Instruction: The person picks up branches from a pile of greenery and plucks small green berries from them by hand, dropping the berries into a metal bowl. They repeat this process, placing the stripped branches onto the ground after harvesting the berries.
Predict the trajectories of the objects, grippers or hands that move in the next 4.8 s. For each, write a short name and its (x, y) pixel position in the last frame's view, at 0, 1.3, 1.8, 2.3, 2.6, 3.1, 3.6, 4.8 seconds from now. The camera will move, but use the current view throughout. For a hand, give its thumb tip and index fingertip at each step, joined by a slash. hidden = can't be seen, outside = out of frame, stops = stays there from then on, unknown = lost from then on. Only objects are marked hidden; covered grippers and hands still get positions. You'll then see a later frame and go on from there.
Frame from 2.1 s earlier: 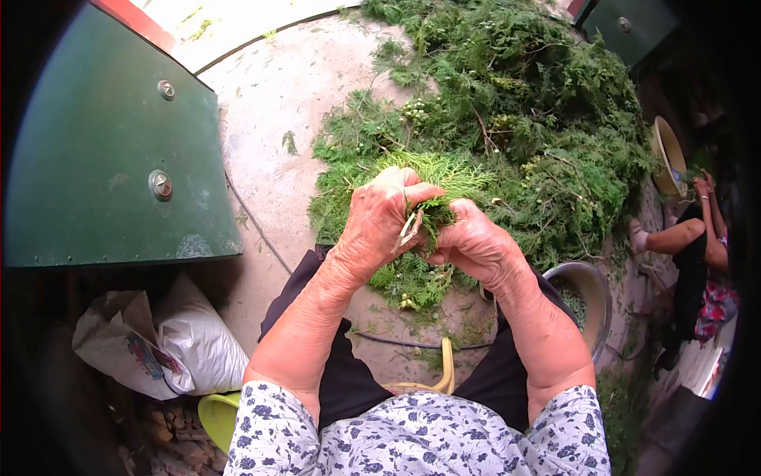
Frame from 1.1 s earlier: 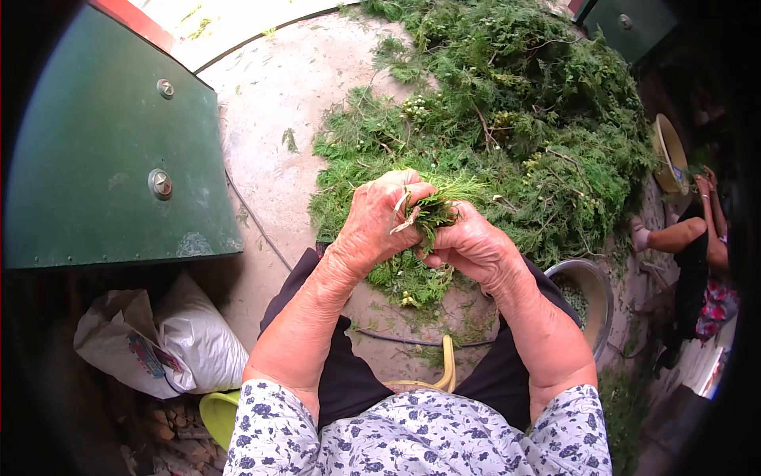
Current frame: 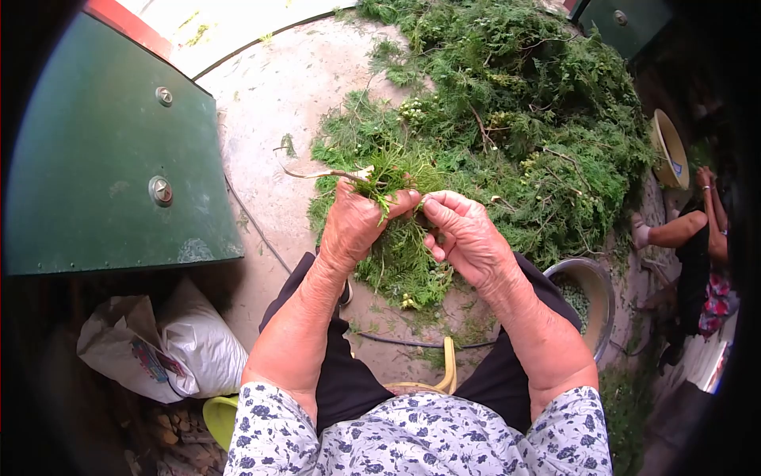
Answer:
green cypress branch: (392, 184) (326, 288) (323, 344) (359, 355) (356, 336) (355, 376) (341, 352) (348, 371)
left hand: (412, 199)/(411, 196) (271, 265)/(280, 278) (246, 325)/(262, 346) (282, 333)/(298, 355) (283, 330)/(298, 323) (286, 353)/(299, 380) (275, 340)/(287, 359) (280, 360)/(300, 375)
right hand: (435, 199)/(422, 204) (603, 334)/(602, 326) (607, 338)/(613, 329) (399, 410)/(408, 399) (391, 407)/(401, 399) (402, 417)/(413, 413) (460, 396)/(458, 380) (417, 404)/(411, 393)

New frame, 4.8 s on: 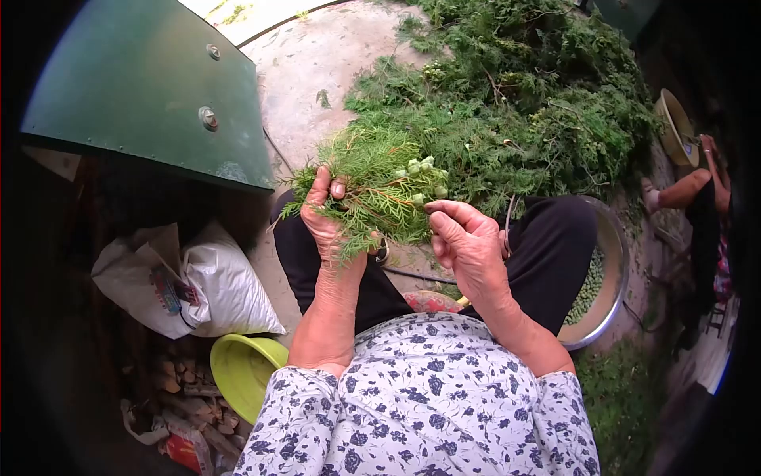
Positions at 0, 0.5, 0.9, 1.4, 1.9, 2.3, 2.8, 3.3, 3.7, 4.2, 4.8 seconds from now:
green cypress branch: (373, 188) (380, 192) (358, 180) (369, 188) (383, 192) (396, 193) (362, 187) (372, 193) (352, 194) (361, 195) (358, 187)
handful of small green berries: hidden hidden hidden hidden hidden hidden (472, 210) (463, 223) (455, 234) (454, 226) (454, 217)
left hand: (315, 174)/(329, 187) (329, 170)/(344, 197) (305, 169)/(320, 189) (312, 177)/(326, 190) (330, 172)/(342, 190) (340, 170)/(352, 183) (292, 167)/(303, 161) (306, 174)/(318, 167) (292, 171)/(303, 163) (302, 172)/(315, 166) (298, 174)/(305, 190)
right hand: (436, 215)/(431, 212) (438, 209)/(432, 217) (480, 211)/(473, 213) (430, 216)/(438, 193) (460, 200)/(456, 202) (482, 196)/(479, 197) (481, 183)/(469, 189) (455, 203)/(450, 191) (458, 205)/(445, 215) (443, 202)/(433, 217) (450, 217)/(440, 204)

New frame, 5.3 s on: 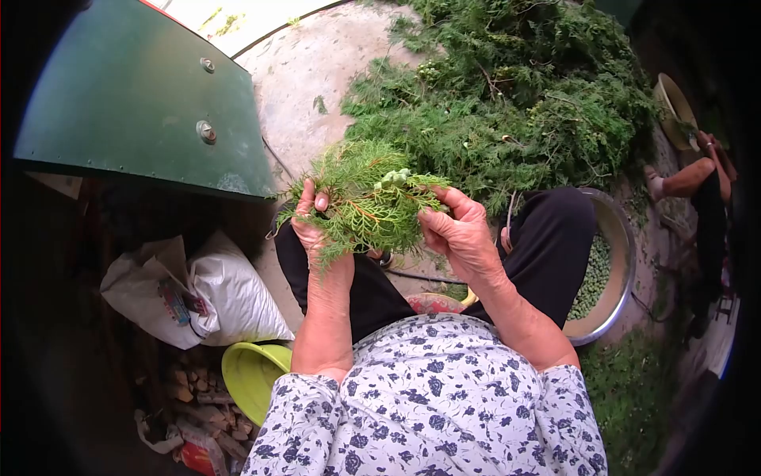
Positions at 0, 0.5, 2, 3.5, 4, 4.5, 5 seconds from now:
green cypress branch: (359, 200) (365, 200) (406, 198) (398, 196) (374, 192) (387, 197) (367, 193)
handful of small green berries: hidden hidden hidden hidden (489, 215) (470, 233) (485, 218)
left hand: (305, 189)/(318, 185) (309, 181)/(322, 177) (335, 173)/(352, 164) (338, 177)/(355, 176) (312, 179)/(332, 170) (328, 177)/(346, 174) (300, 174)/(315, 165)
right hand: (424, 213)/(417, 196) (443, 226)/(449, 245) (506, 221)/(499, 209) (433, 240)/(437, 231) (498, 211)/(491, 208) (444, 244)/(450, 215) (499, 209)/(484, 208)

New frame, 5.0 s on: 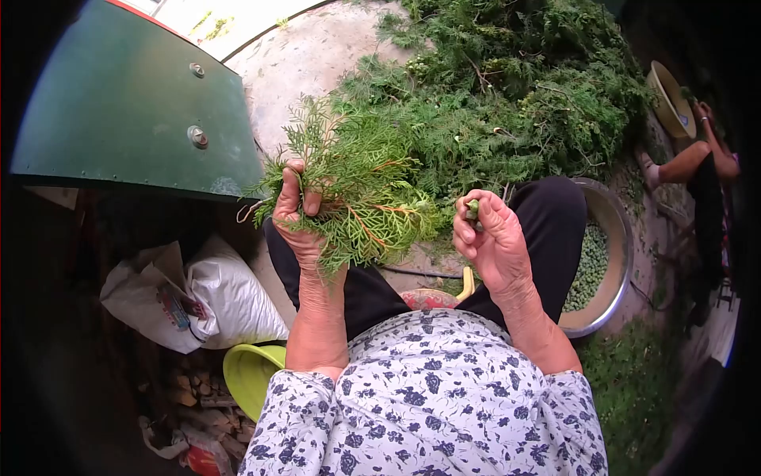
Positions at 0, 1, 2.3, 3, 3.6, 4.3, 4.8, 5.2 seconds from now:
green cypress branch: (352, 190) (368, 191) (349, 187) (363, 178) (384, 166) (355, 93) (376, 99) (404, 118)
left hand: (285, 175)/(299, 166) (299, 177)/(318, 167) (284, 172)/(299, 177) (287, 164)/(310, 168) (327, 144)/(356, 160) (341, 65)/(359, 66) (374, 63)/(386, 75) (342, 54)/(351, 60)
right hand: (486, 201)/(471, 201) (441, 220)/(436, 207) (465, 212)/(456, 216) (606, 272)/(607, 264) (496, 103)/(486, 80) (349, 127)/(371, 74) (372, 107)/(375, 82) (415, 93)/(418, 89)

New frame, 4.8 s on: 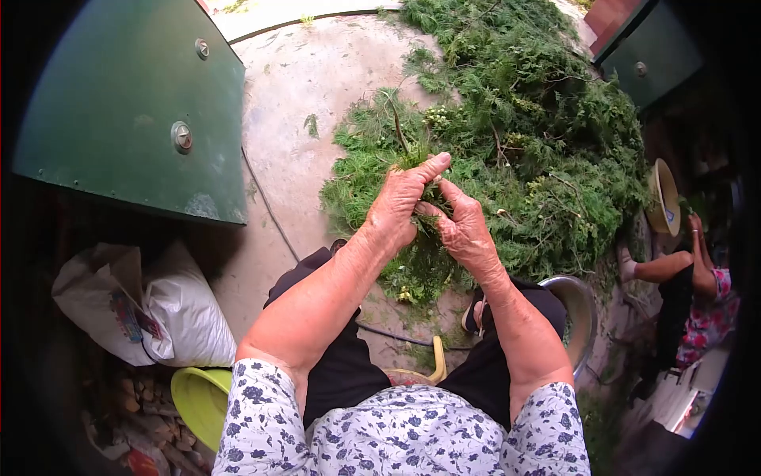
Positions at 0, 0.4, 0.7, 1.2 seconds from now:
green cypress branch: (426, 196) (436, 209) (438, 213) (469, 154)
left hand: (442, 154)/(443, 166) (406, 124)/(406, 128) (362, 113)/(369, 115) (325, 110)/(331, 111)
right hand: (419, 207)/(429, 172) (460, 190)/(459, 176) (460, 209)/(462, 196) (503, 151)/(500, 155)

